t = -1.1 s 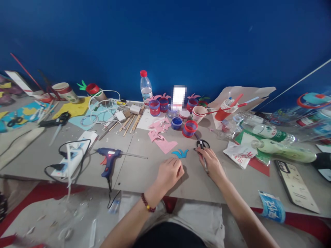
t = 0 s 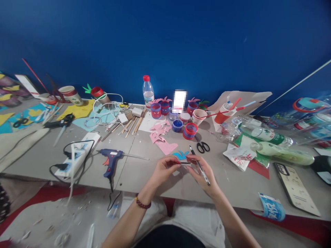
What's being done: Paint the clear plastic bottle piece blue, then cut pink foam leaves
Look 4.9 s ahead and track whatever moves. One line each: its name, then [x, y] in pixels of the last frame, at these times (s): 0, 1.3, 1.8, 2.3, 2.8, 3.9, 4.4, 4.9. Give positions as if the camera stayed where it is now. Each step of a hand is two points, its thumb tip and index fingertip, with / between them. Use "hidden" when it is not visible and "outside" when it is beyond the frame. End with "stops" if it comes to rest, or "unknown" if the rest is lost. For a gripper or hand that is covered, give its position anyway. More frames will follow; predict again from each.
blue leaf-shaped cutout: [181, 156] [181, 156] [180, 156] [182, 161] [182, 162] [147, 122] [146, 125] [145, 124]
black and clear pen: [201, 167] [194, 174] [154, 128] [148, 122] [146, 124] stops
black pen cap: [185, 163] [173, 170] hidden hidden hidden hidden hidden hidden
left hand: [182, 165]/[179, 164] [182, 170]/[175, 171] [152, 132]/[152, 133] [148, 131]/[148, 132] [153, 132]/[152, 133] [148, 126]/[147, 125] [148, 128]/[146, 123] [158, 129]/[160, 133]
right hand: [188, 166]/[187, 158] [194, 169]/[180, 162] [187, 166]/[183, 160] [186, 164]/[183, 159] [184, 165]/[184, 158] [174, 147]/[173, 140] [172, 151]/[171, 143] [174, 143]/[171, 136]

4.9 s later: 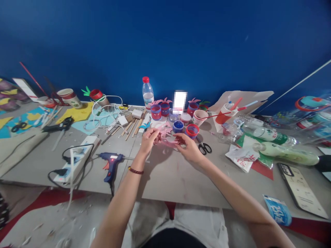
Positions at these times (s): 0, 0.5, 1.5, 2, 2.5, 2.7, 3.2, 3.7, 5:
black-handled scissors: [203, 147] [203, 147] [203, 146] [205, 146] [220, 146] [207, 139] [190, 132] [195, 131] [181, 149]
pink foam sheet: [165, 138] [171, 136] [168, 133] [164, 134] [164, 131] [163, 132] [166, 131] [169, 132] [166, 134]
left hand: [159, 131]/[160, 135] [179, 150]/[181, 152] [172, 135]/[167, 134] [170, 134]/[171, 142] [171, 135]/[168, 136] [170, 133]/[169, 140] [172, 136]/[171, 136] [174, 138]/[173, 139] [170, 134]/[168, 139]
right hand: [175, 145]/[172, 137] [179, 129]/[181, 118] [203, 147]/[202, 146] [206, 149]/[207, 150] [219, 151]/[221, 149] [201, 143]/[206, 140] [194, 137]/[192, 131] [185, 133]/[192, 129] [177, 154]/[179, 155]

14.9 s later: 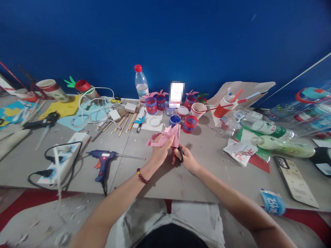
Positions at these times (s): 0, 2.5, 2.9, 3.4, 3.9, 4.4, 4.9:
pink foam sheet: [166, 137] [168, 139] [168, 139] [168, 139] [168, 139] [165, 135] [161, 131]
left hand: [174, 134]/[169, 141] [175, 138]/[172, 142] [175, 138]/[172, 141] [176, 139]/[173, 141] [176, 138]/[172, 141] [171, 135]/[168, 142] [168, 132]/[165, 133]

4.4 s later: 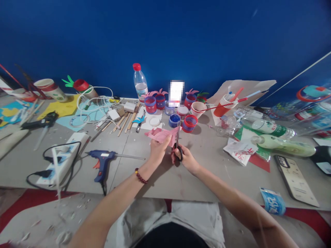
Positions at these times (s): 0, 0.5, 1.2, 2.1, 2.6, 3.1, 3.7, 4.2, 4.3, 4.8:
pink foam sheet: [164, 135] [160, 130] [161, 129] [161, 127] [162, 127] [160, 127] [157, 125] [158, 126] stops
left hand: [171, 135]/[168, 141] [167, 132]/[165, 133] [163, 129]/[160, 130] [167, 130]/[162, 127] [167, 131]/[165, 133] [166, 131]/[163, 131] [163, 130]/[162, 126] [162, 131]/[163, 126] [163, 132]/[164, 127] [165, 133]/[166, 128]
right hand: [174, 148]/[175, 153] [173, 149]/[174, 152] [170, 151]/[174, 154] [170, 151]/[173, 154] [171, 151]/[173, 154] [170, 152]/[172, 155] stops

